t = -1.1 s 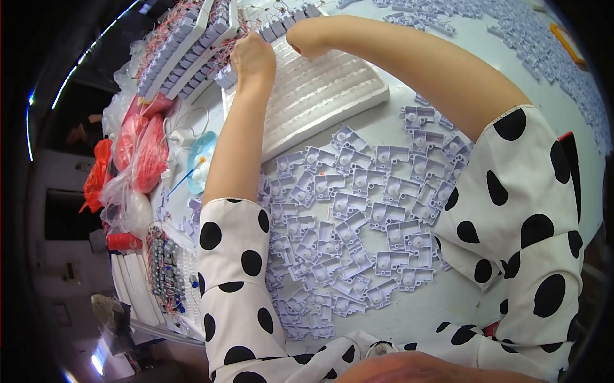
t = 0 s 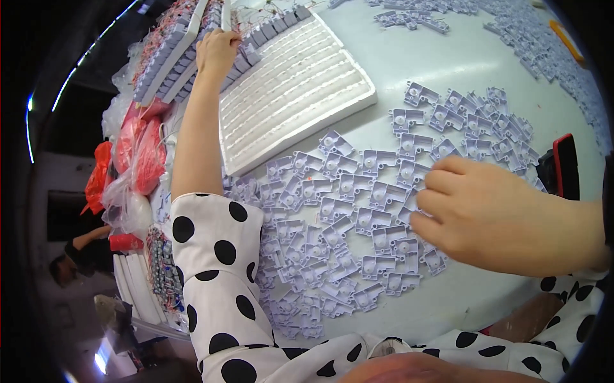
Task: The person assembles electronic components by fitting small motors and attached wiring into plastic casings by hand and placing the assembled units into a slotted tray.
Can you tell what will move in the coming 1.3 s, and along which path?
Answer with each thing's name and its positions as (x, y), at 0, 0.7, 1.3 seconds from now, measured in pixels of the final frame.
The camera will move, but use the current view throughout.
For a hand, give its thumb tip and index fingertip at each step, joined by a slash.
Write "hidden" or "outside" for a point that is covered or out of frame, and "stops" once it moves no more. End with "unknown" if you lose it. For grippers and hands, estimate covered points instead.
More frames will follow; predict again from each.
left hand: (242, 40)/(243, 39) (252, 55)/(260, 46) (234, 52)/(241, 39)
right hand: (455, 238)/(448, 228) (521, 242)/(515, 225) (553, 276)/(555, 267)

